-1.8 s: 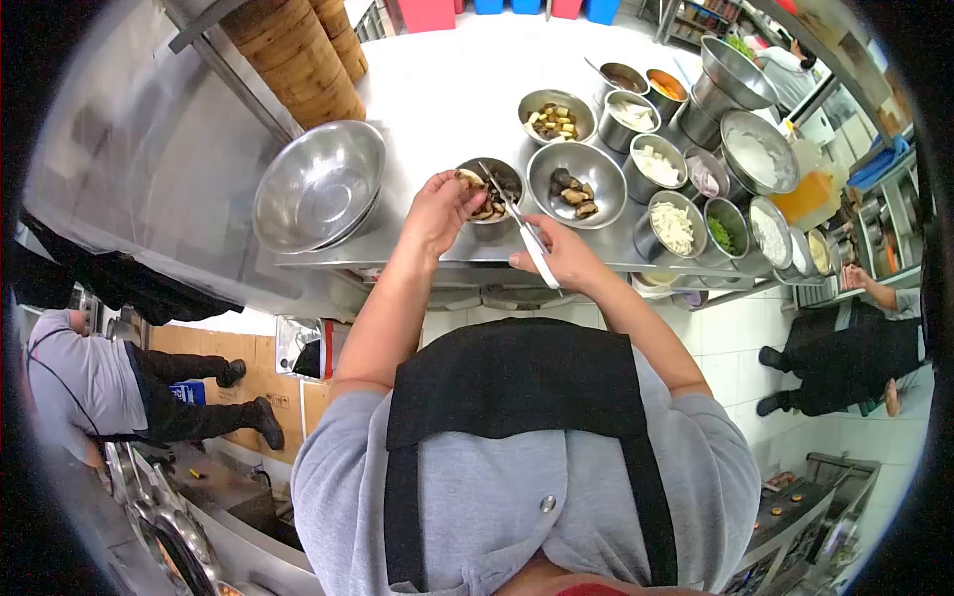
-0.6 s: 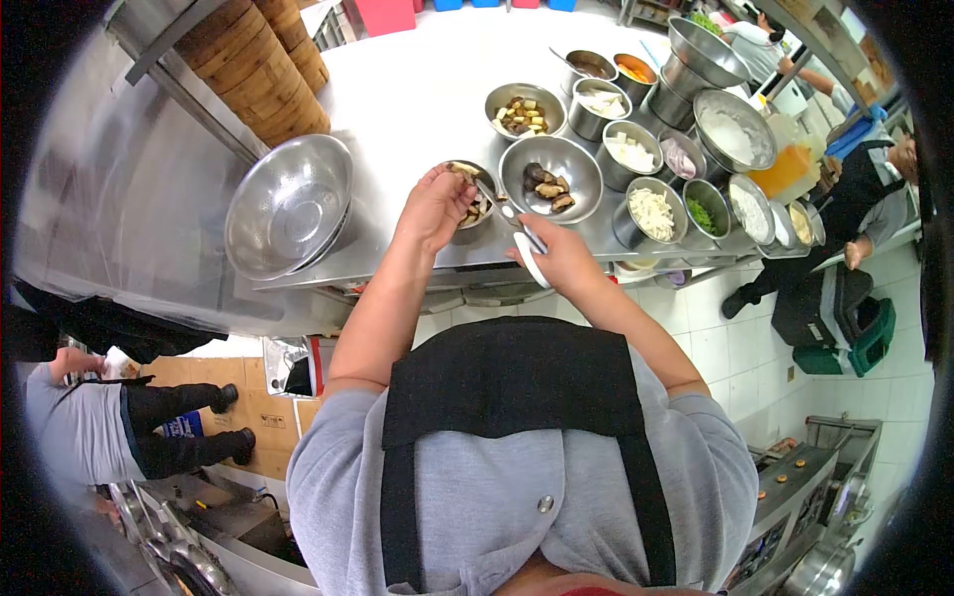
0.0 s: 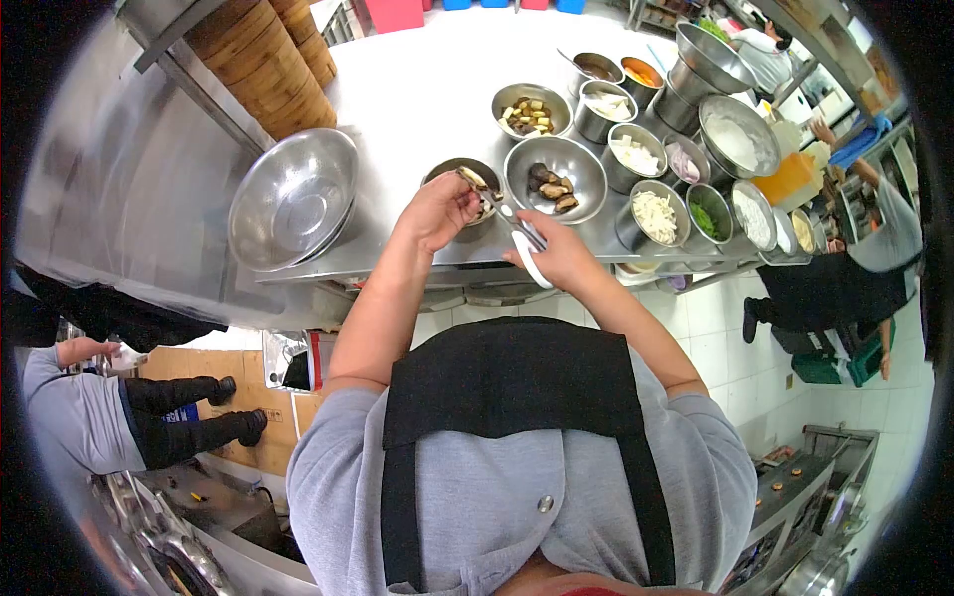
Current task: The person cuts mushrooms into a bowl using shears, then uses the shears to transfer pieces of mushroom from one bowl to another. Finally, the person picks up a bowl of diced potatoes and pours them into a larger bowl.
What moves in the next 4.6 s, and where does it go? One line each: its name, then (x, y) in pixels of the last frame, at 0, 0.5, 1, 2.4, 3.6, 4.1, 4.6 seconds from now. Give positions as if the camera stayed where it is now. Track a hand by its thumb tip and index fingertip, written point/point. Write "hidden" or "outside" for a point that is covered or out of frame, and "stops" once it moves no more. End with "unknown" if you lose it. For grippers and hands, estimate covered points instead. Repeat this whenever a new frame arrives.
left hand: (466, 179)/(470, 179) (457, 185)/(460, 188) (460, 197)/(465, 200) (452, 179)/(456, 174) (454, 166)/(459, 164) (472, 172)/(476, 173) (472, 177)/(480, 179)

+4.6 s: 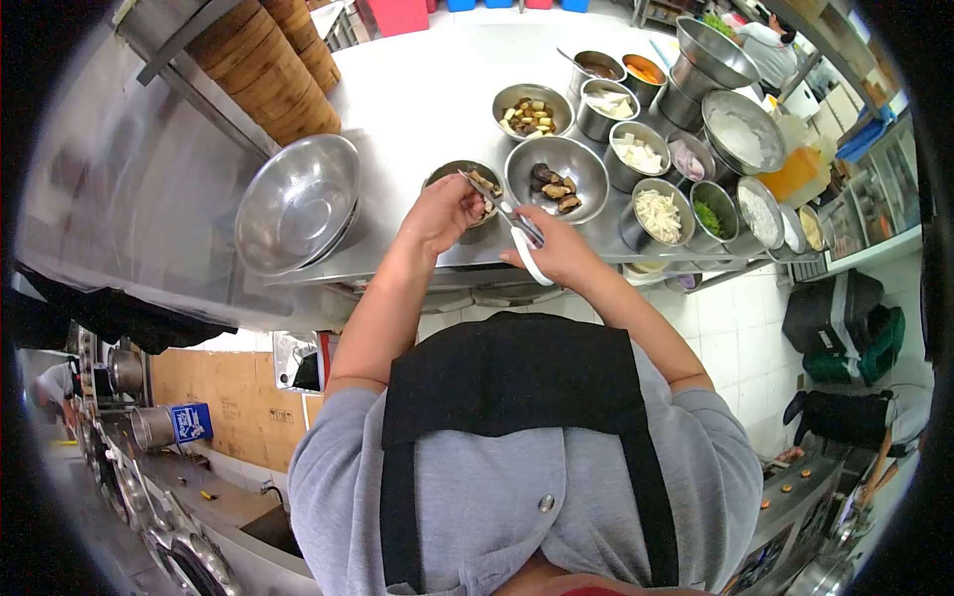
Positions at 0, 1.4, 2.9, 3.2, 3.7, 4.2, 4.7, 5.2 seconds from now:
white-handled kitchen shears: (510, 215) (568, 202) (524, 211) (484, 216) (474, 225) (482, 227) (495, 225) (495, 227)
brown mushroom: hidden hidden (470, 175) (442, 189) (435, 190) (436, 190) (453, 196) (451, 185)
left hand: (471, 179)/(478, 182) (511, 176)/(511, 167) (472, 176)/(472, 163) (436, 189)/(437, 185) (431, 192)/(432, 190) (432, 190)/(435, 193) (450, 197)/(450, 197) (449, 187)/(448, 184)
right hand: (506, 258)/(519, 215) (554, 231)/(568, 199) (517, 251)/(527, 212) (484, 262)/(494, 214) (477, 265)/(487, 220) (483, 269)/(494, 228) (488, 260)/(501, 225) (492, 279)/(504, 223)

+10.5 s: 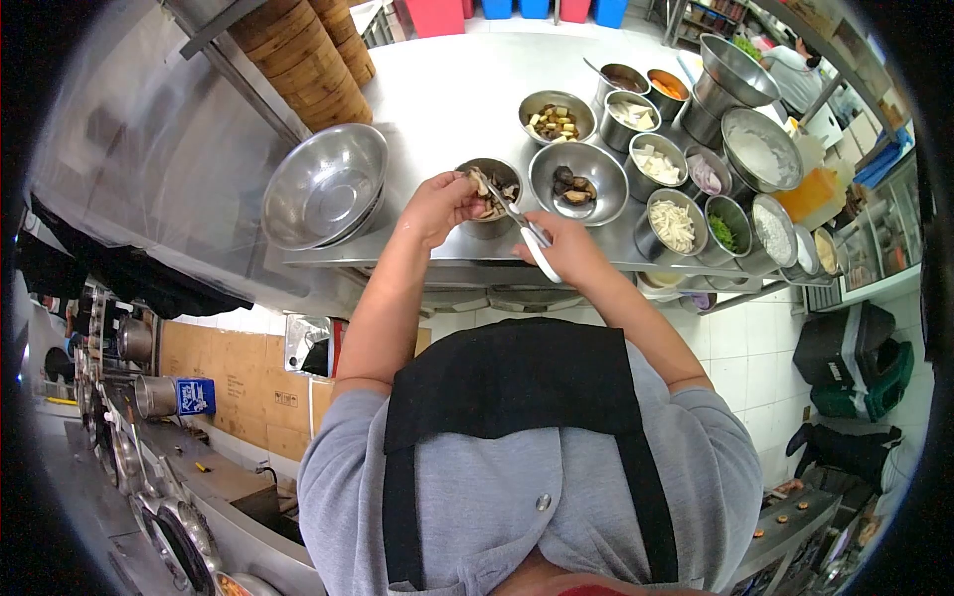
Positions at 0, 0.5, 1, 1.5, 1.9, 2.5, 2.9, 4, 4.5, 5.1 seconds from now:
brown mushroom: (479, 182) (472, 176) (470, 176) (471, 177) (473, 175) (468, 180) (465, 170) (469, 172) (471, 175) (461, 174)
left hand: (472, 181)/(475, 183) (466, 173)/(469, 177) (465, 177)/(472, 180) (457, 172)/(465, 175) (460, 175)/(471, 176) (453, 173)/(464, 176) (448, 168)/(458, 169) (462, 171)/(460, 166) (472, 179)/(466, 166) (477, 190)/(475, 171)

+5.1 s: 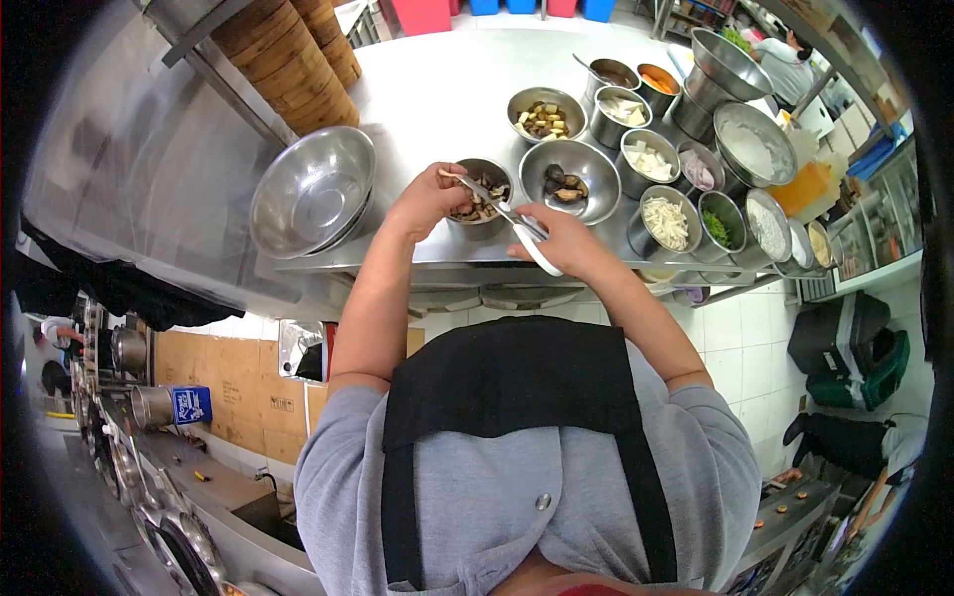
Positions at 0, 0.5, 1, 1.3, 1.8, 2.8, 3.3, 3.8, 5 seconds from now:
white-handled kitchen shears: (510, 215) (544, 208) (551, 212) (540, 210) (543, 213) (621, 220) (517, 215) (493, 227) (511, 219)
brown mushroom: hidden hidden hidden hidden hidden (577, 161) (473, 184) (448, 194) (446, 181)
left hand: (467, 193)/(464, 173) (461, 159)/(462, 157) (466, 167)/(466, 163) (468, 194)/(488, 189) (474, 159)/(485, 161) (571, 157)/(571, 151) (465, 188)/(467, 176) (436, 199)/(442, 187) (440, 189)/(441, 174)
right hand: (513, 254)/(521, 213) (538, 239)/(549, 206) (543, 239)/(552, 212) (529, 238)/(542, 209) (529, 240)/(546, 210) (613, 259)/(624, 222) (524, 257)/(528, 208) (498, 271)/(501, 219) (509, 262)/(515, 215)

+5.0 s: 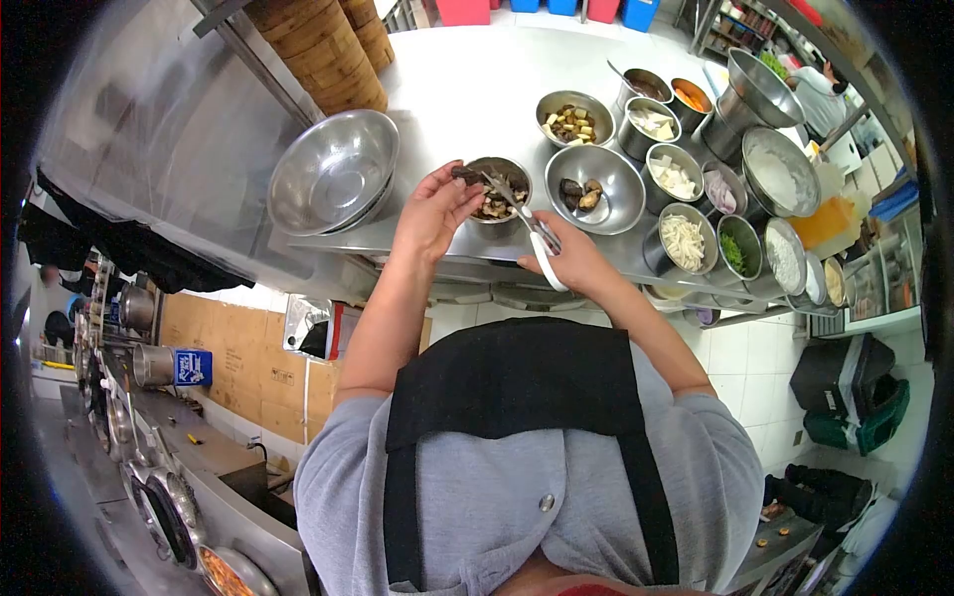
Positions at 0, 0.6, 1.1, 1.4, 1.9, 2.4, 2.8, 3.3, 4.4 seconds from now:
brown mushroom: (467, 176) (472, 190) (467, 196) (469, 194) (478, 189) (474, 188) (476, 186) (470, 162) (483, 170)
left hand: (460, 183)/(462, 169) (457, 193)/(462, 185) (467, 197)/(474, 192) (464, 196)/(471, 190) (469, 194)/(473, 198) (462, 188)/(472, 187) (463, 189)/(476, 186) (463, 167)/(466, 160) (472, 172)/(479, 167)

